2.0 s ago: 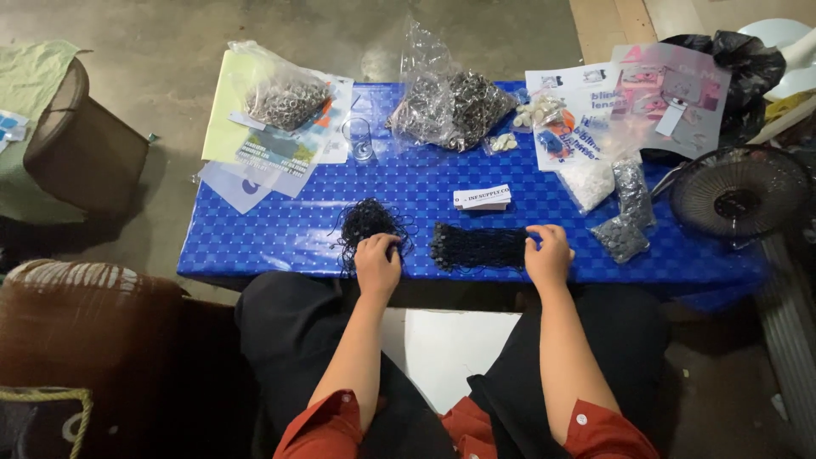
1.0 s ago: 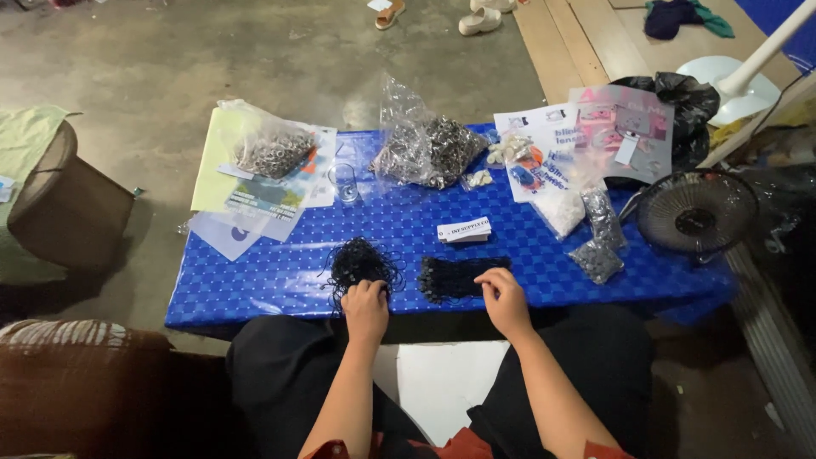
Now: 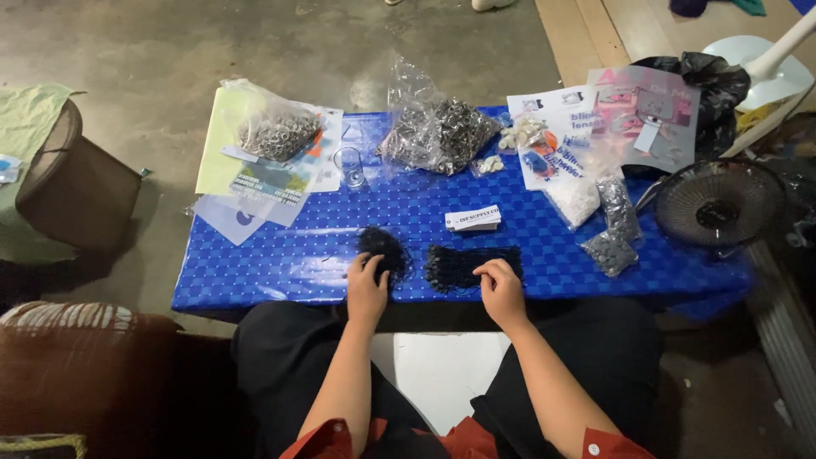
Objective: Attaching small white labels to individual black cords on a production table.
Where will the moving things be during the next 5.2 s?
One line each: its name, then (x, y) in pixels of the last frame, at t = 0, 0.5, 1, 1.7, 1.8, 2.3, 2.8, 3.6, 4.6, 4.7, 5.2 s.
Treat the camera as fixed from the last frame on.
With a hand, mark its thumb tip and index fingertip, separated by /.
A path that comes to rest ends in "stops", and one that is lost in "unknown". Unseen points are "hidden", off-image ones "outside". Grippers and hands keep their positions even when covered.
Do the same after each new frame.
thin black cord: hidden hidden hidden hidden (378, 252) (441, 294) (448, 280) (473, 276) hidden hidden hidden
left hand: (386, 273)/(382, 256) (377, 258)/(378, 255) (372, 259)/(370, 260) (378, 254)/(381, 244) (377, 257)/(380, 250) (455, 295)/(457, 290) (429, 278)/(425, 276) (429, 283)/(429, 276) (375, 267)/(376, 262) (373, 265)/(376, 260) (439, 291)/(444, 288)
right hand: (487, 274)/(475, 276) (486, 274)/(473, 276) (486, 274)/(474, 275) (484, 276)/(471, 276) (484, 275)/(472, 276) (451, 303)/(443, 268) (468, 274)/(465, 276) (515, 269)/(515, 270) (508, 269)/(505, 265) (508, 268)/(503, 265) (448, 298)/(439, 265)

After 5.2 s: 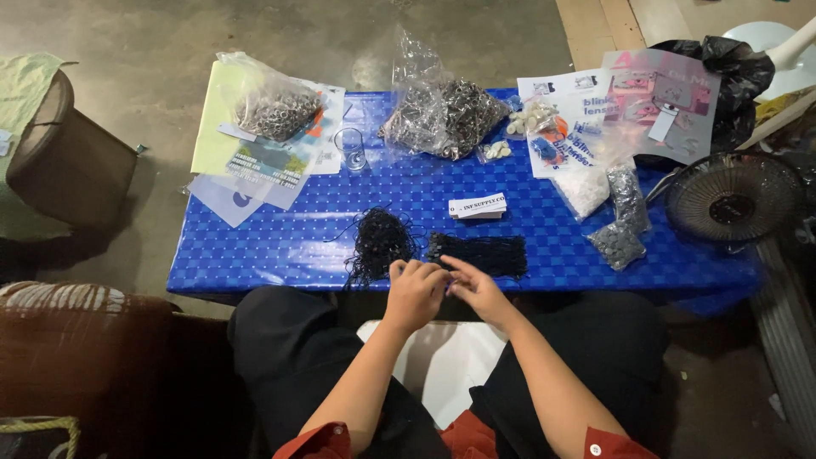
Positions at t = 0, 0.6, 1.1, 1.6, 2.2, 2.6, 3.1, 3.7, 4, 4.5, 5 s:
thin black cord: (446, 282) (442, 268) (453, 253) (480, 266) hidden hidden hidden hidden hidden hidden hidden
left hand: (442, 282)/(447, 279) (425, 261)/(428, 259) (404, 253)/(406, 253) (432, 273)/(432, 271) (385, 254)/(386, 251) (382, 258)/(382, 250) (380, 257)/(380, 253) (374, 253)/(378, 249) (374, 255)/(378, 251) (383, 255)/(387, 247) (389, 251)/(389, 248)
right hand: (451, 289)/(443, 255) (455, 278)/(452, 279) (500, 253)/(500, 256) (526, 264)/(525, 265) (526, 261)/(526, 256) (522, 261)/(518, 256) (488, 274)/(482, 278) (466, 275)/(465, 274) (455, 272)/(454, 271) (453, 266)/(451, 262) (454, 266)/(450, 262)

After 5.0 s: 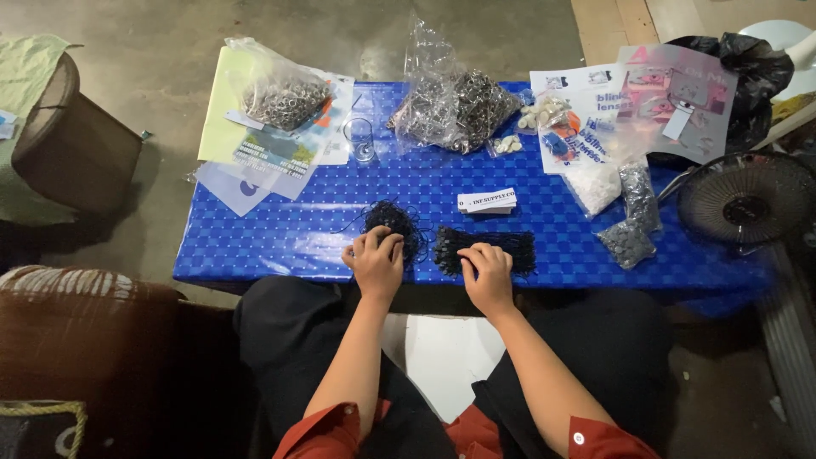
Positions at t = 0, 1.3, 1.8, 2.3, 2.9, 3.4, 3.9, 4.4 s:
thin black cord: hidden hidden hidden hidden (394, 231) (448, 263) (455, 259) (464, 255)
left hand: (398, 243)/(398, 241) (445, 251)/(448, 246) (431, 245)/(431, 235) (381, 251)/(378, 244) (391, 230)/(394, 228) (452, 269)/(456, 262) (441, 255)/(439, 248) (439, 253)/(433, 247)
right hand: (464, 260)/(459, 256) (534, 251)/(533, 249) (534, 252)/(531, 249) (527, 256)/(523, 251) (526, 249)/(519, 245) (451, 278)/(447, 249) (466, 264)/(463, 258) (492, 251)/(488, 248)

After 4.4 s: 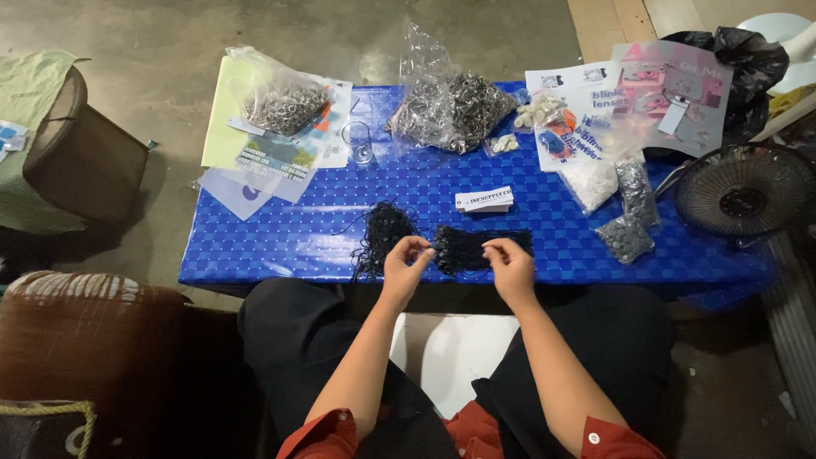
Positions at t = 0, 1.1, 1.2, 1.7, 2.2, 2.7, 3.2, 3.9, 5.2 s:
thin black cord: (459, 252) (475, 267) (469, 259) (481, 241) (480, 241) hidden hidden hidden hidden
thin black cord: hidden hidden hidden hidden hidden hidden (390, 237) (445, 254) hidden
left hand: (434, 251)/(429, 246) (465, 263)/(466, 261) (446, 254)/(448, 254) (439, 246)/(437, 247) (431, 243)/(425, 237) (377, 244)/(380, 237) (393, 239)/(393, 239) (438, 254)/(439, 254) (393, 247)/(390, 226)
right hand: (488, 249)/(484, 245) (492, 248)/(482, 257) (499, 242)/(492, 250) (538, 235)/(532, 232) (536, 239)/(531, 232) (535, 240)/(529, 233) (533, 239)/(527, 234) (460, 263)/(454, 251) (496, 249)/(492, 245)

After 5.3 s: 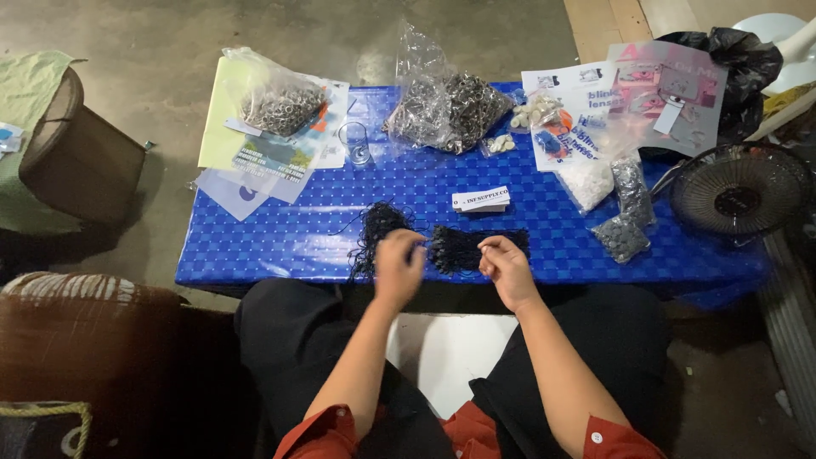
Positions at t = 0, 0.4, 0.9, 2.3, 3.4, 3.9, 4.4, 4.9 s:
thin black cord: (416, 245) (461, 265) (461, 257) (479, 243) hidden hidden hidden hidden
thin black cord: hidden hidden hidden hidden (389, 234) (454, 260) (449, 255) (439, 245)
left hand: (420, 248)/(425, 240) (473, 276)/(467, 271) (447, 255)/(447, 256) (438, 246)/(437, 241) (386, 240)/(392, 234) (457, 264)/(462, 257) (438, 254)/(445, 249) (397, 239)/(400, 233)
right hand: (484, 250)/(480, 246) (466, 265)/(458, 256) (476, 258)/(470, 253) (519, 244)/(518, 244) (511, 245)/(505, 243) (450, 275)/(450, 237) (454, 263)/(451, 260) (477, 256)/(475, 255)

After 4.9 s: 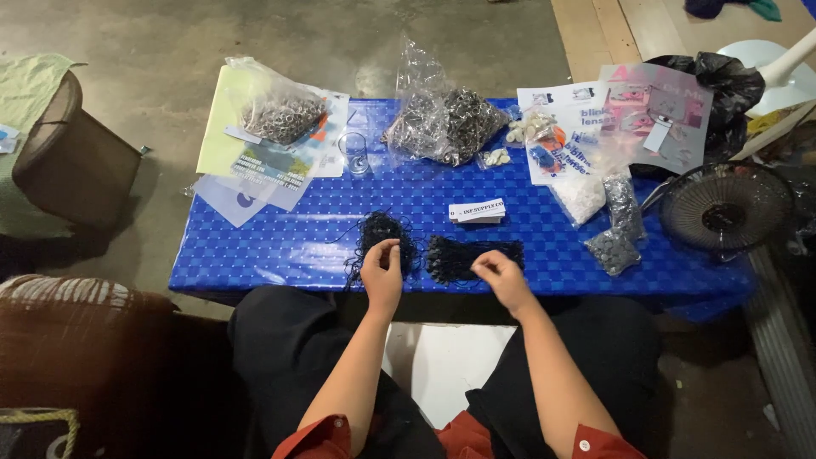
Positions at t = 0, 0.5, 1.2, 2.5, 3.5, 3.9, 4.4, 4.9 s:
thin black cord: (436, 255) (477, 247) hidden hidden hidden hidden hidden hidden
thin black cord: hidden hidden hidden (406, 251) (467, 257) (478, 257) (477, 259) hidden
left hand: (395, 248)/(398, 243) (431, 250)/(432, 245) (384, 244)/(384, 242) (408, 255)/(411, 253) (422, 264)/(423, 264) (431, 260)/(430, 261) (430, 259)/(429, 259) (381, 253)/(386, 248)
right hand: (474, 267)/(471, 266) (522, 253)/(522, 254) (521, 254)/(522, 251) (498, 258)/(494, 244) (515, 259)/(511, 258) (525, 260)/(523, 258) stops

